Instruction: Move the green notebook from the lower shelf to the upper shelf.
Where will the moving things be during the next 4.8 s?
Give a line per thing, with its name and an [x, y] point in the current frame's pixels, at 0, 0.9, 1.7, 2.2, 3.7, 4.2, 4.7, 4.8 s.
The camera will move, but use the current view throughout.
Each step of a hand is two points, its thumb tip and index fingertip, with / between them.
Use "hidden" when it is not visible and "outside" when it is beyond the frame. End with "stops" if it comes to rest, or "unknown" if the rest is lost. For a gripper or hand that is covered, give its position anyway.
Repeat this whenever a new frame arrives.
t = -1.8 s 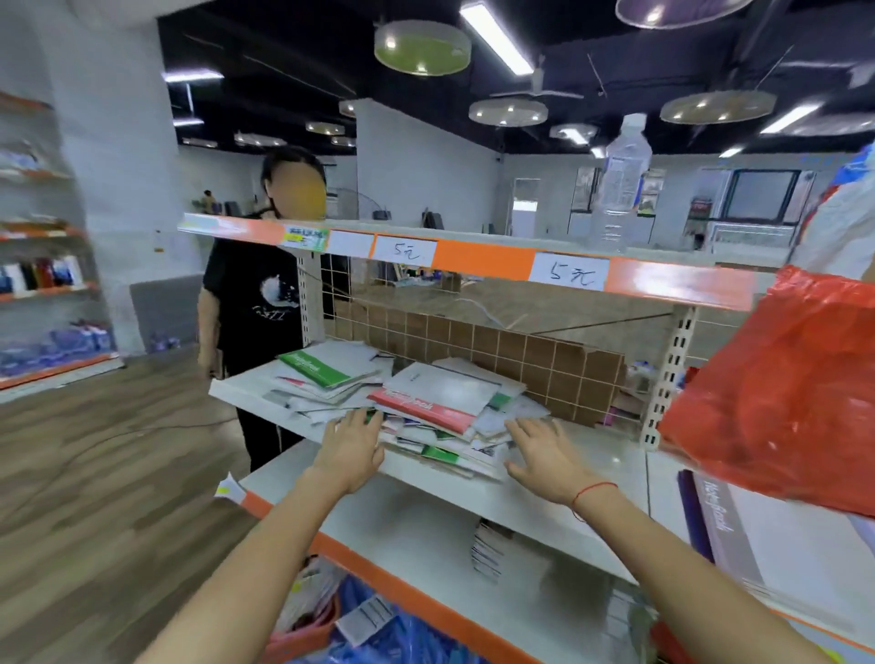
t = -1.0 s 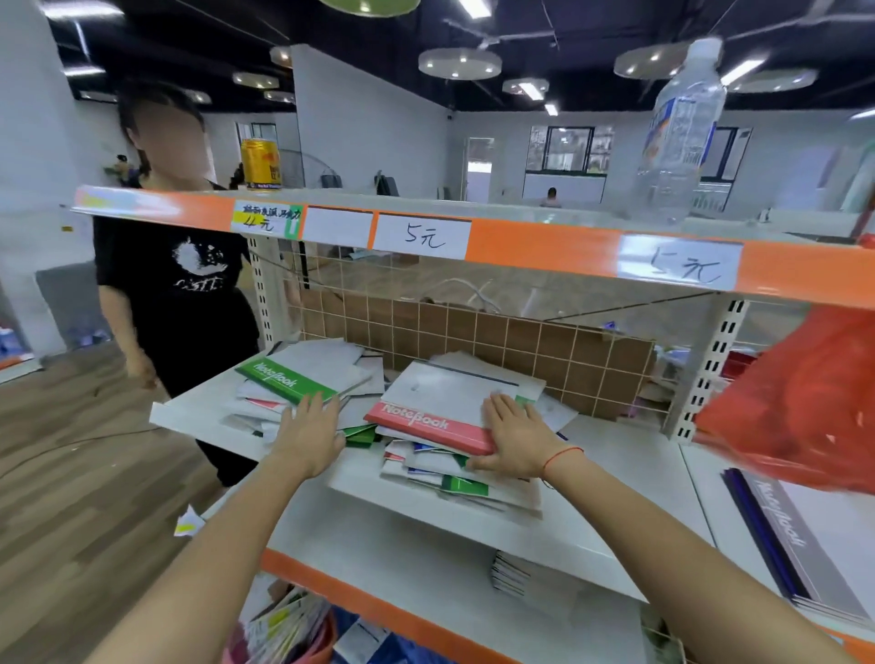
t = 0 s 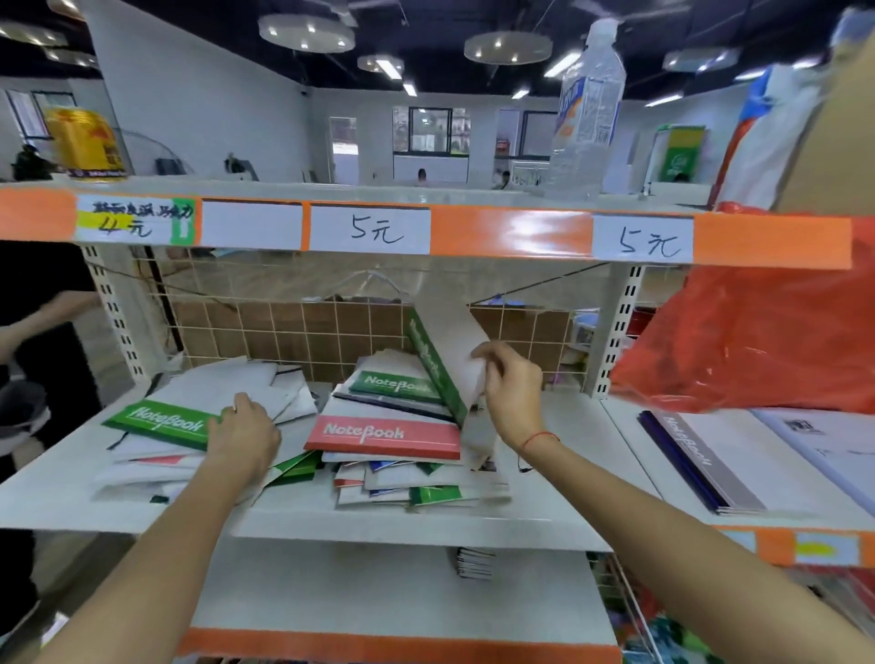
green and white notebook: [198, 405] [214, 404] [310, 355] [624, 378] [741, 458] [726, 496] hidden hidden
green and white notebook: [446, 345] [411, 407] [437, 389] [725, 392] [795, 423] [709, 442] [711, 456] [712, 456]
left hand: [268, 422]/[254, 413] [240, 452]/[248, 415] [304, 406]/[310, 355] [593, 415]/[617, 366] [767, 502]/[749, 471] [644, 448]/[619, 441] [665, 450]/[643, 449] [674, 451]/[648, 452]
right hand: [497, 361]/[476, 353] [399, 469]/[399, 408] [506, 455]/[476, 405] [843, 450]/[785, 405] outside/[864, 446] [764, 493]/[732, 451] [740, 505]/[731, 486] [743, 506]/[731, 477]

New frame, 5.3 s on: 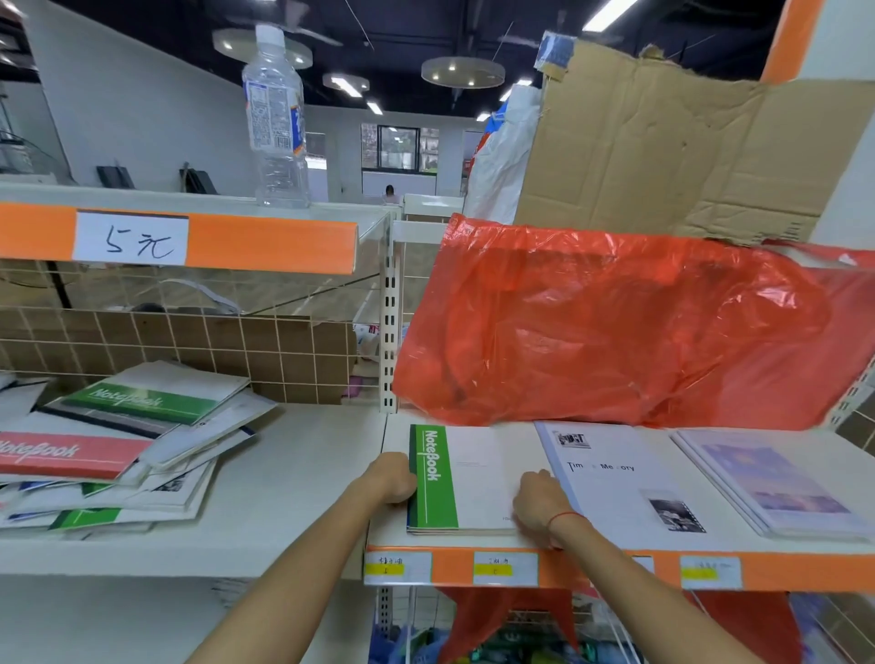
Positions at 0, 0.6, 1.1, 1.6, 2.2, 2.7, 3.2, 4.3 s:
green and white notebook: [463, 476] [462, 477] [462, 476] [463, 472] [463, 472] [463, 473] [464, 472] [467, 452]
left hand: [412, 470]/[405, 489] [414, 478]/[417, 491] [429, 538]/[425, 518] [421, 530]/[422, 507] [420, 532]/[417, 512] [421, 530]/[418, 515] [422, 532]/[418, 519] [272, 490]/[258, 431]
right hand: [528, 491]/[526, 488] [516, 502]/[513, 498] [514, 542]/[528, 521] [510, 533]/[529, 516] [516, 532]/[530, 515] [513, 532]/[532, 520] [509, 531]/[527, 517] [359, 494]/[361, 431]

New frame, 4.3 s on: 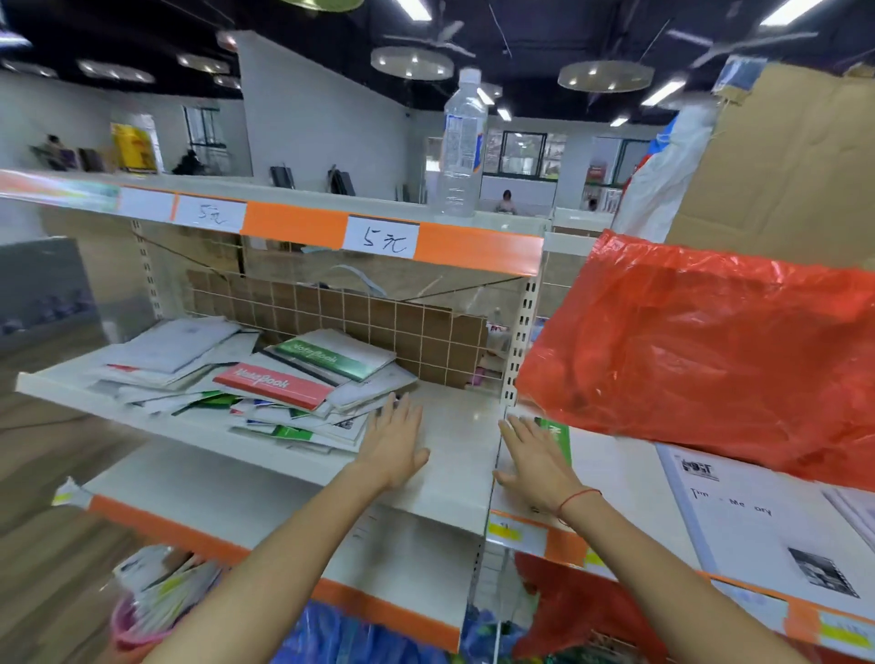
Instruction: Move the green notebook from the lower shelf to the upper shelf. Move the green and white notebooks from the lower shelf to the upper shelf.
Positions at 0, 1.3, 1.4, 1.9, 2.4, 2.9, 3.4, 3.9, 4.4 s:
green and white notebook: [332, 355] [332, 355] [332, 355] [318, 351] [312, 352] [300, 351] [299, 361] [287, 376] [276, 373]
pale lavender notebook: [175, 344] [175, 344] [175, 344] [174, 342] [195, 294] [203, 350] [202, 350] [200, 351] [192, 359]
left hand: [426, 443]/[418, 395] [186, 374]/[180, 344] [188, 371]/[179, 343] [179, 365]/[176, 344] [133, 294]/[137, 294] [182, 363]/[171, 347] [197, 384]/[197, 336] [187, 400]/[191, 361] [175, 382]/[185, 355]
right hand: [493, 463]/[499, 411] [318, 373]/[338, 347] [327, 371]/[351, 348] [293, 366]/[317, 365] [287, 368]/[310, 366] [258, 378]/[288, 370] [272, 405]/[300, 364] [282, 420]/[285, 389] [292, 407]/[276, 366]

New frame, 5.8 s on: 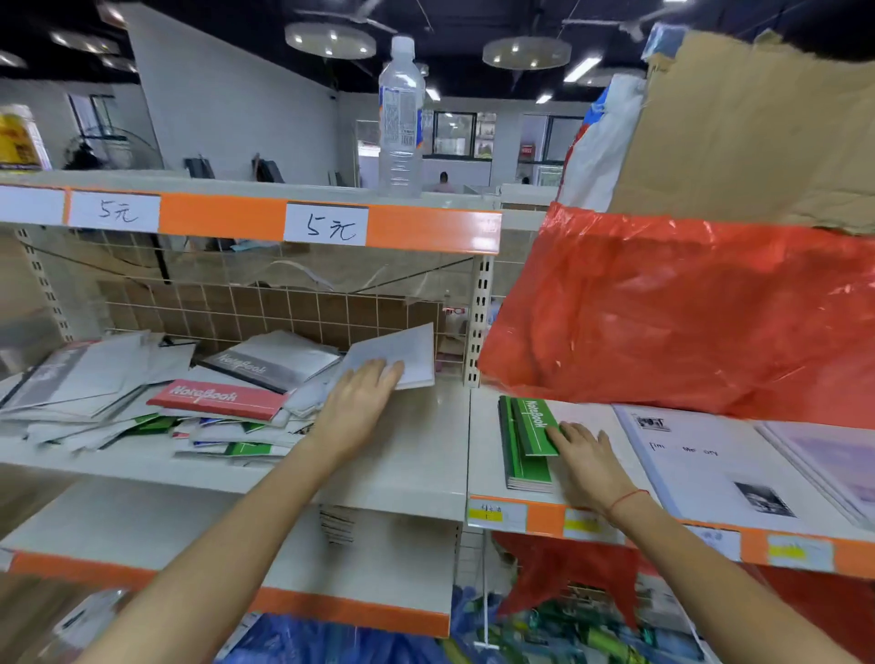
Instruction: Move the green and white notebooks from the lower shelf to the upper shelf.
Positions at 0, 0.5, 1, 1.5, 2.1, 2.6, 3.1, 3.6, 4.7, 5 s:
green and white notebook: [558, 427] [552, 440] [548, 439] [550, 441] [536, 437] stops
pale lavender notebook: [391, 359] [408, 362] [407, 366] [434, 366] [743, 399] outside outside outside outside outside
left hand: [361, 398]/[390, 368] [367, 423]/[408, 371] [366, 434]/[406, 381] [391, 420]/[428, 381] [711, 427]/[737, 408] outside outside outside outside/[872, 456] [814, 458]/[778, 413]
right hand: [596, 485]/[565, 441] [545, 486]/[537, 441] [542, 483]/[533, 440] [544, 476]/[547, 430] [859, 508]/[851, 464] outside outside outside outside outside

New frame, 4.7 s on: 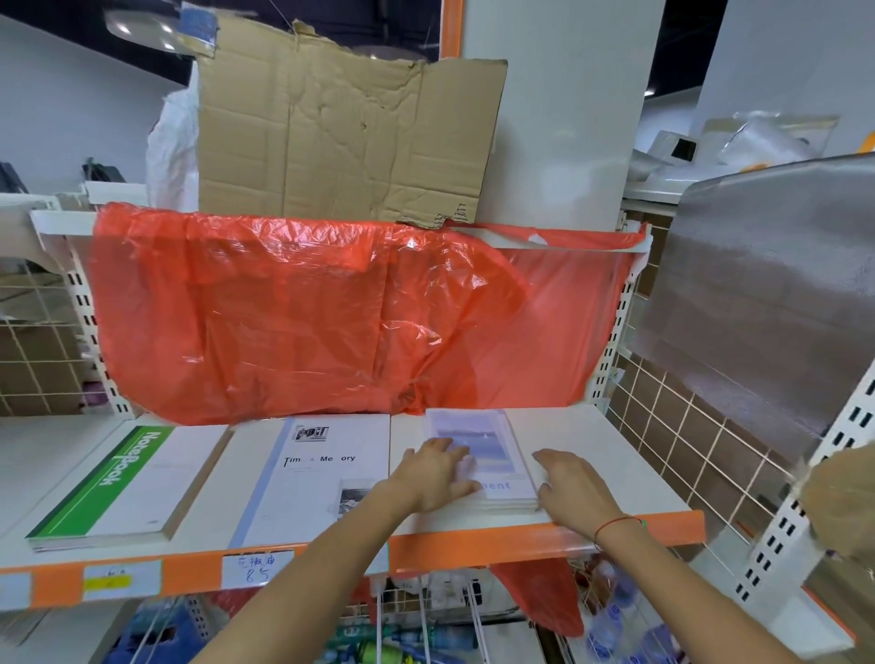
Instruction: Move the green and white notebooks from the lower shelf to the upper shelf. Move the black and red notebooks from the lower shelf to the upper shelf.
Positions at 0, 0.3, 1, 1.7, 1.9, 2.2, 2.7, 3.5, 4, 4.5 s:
left hand: [475, 480]/[464, 440] [375, 456]/[364, 412] outside outside outside outside outside outside outside outside
right hand: [549, 480]/[542, 461] [462, 462]/[461, 424] outside outside outside outside outside outside outside outside

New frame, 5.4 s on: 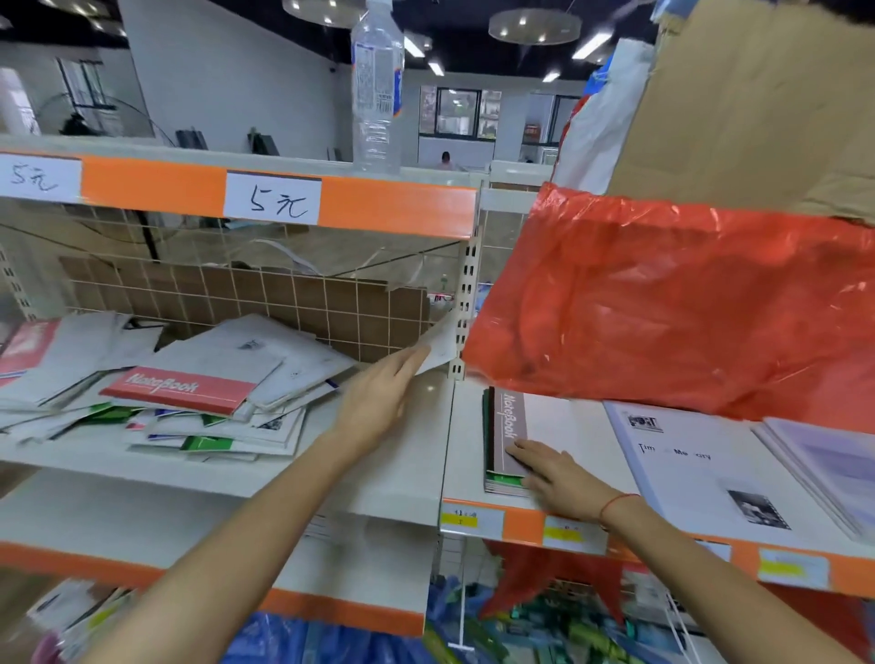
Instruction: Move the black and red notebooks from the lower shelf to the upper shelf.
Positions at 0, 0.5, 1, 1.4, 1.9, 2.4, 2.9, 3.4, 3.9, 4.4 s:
gray-black and white notebook: [536, 433] [532, 436] [553, 468] hidden hidden hidden hidden hidden hidden hidden
gray-black and white notebook: [432, 345] [446, 351] [519, 412] [530, 438] [529, 440] [539, 422] stops
red and white notebook: [194, 376] [194, 376] [194, 376] [194, 376] [194, 376] [194, 376] [194, 376] [212, 373] [230, 368] [253, 376]
red and white notebook: [57, 350] [57, 350] [57, 350] [57, 350] [57, 350] [57, 350] [57, 350] [63, 345] [63, 366] [71, 378]
left hand: [382, 408]/[417, 359] [393, 407]/[430, 366] [508, 423]/[549, 403] [545, 490]/[555, 456] [539, 481]/[539, 443] [315, 403]/[308, 369] [78, 380]/[55, 342] [75, 370]/[57, 335] [62, 397]/[51, 367] [17, 423]/[38, 381]
right hand: [525, 471]/[507, 439] [528, 479]/[508, 445] [635, 467]/[634, 432] [635, 496]/[627, 469] [625, 501]/[624, 491] [421, 433]/[422, 406] [190, 425]/[200, 363] [200, 422]/[212, 385] [140, 434]/[197, 374] [211, 424]/[209, 378]

